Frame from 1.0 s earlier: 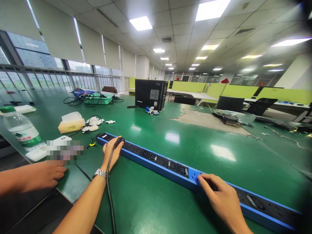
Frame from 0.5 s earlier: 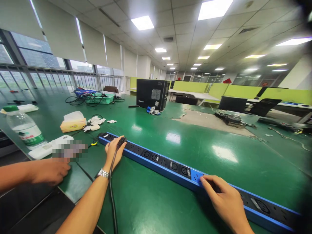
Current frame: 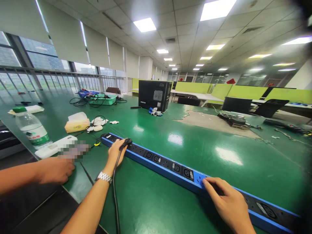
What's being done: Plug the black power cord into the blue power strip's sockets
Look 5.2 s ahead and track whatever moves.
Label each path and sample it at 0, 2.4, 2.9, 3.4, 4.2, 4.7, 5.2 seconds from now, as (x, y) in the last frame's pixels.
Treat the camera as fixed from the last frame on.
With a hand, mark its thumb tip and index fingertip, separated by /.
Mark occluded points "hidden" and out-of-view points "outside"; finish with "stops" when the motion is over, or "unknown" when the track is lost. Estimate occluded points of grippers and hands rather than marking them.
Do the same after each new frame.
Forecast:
black power cord with plug: (114, 178) (125, 185) stops
smartphone with pink screen: (76, 151) (76, 151) (71, 148) (65, 145) (64, 145) (57, 150) (56, 153)
left hand: (127, 145)/(128, 140) (76, 158)/(63, 155) unknown
right hand: (204, 181)/(204, 184) (184, 186)/(184, 189) stops

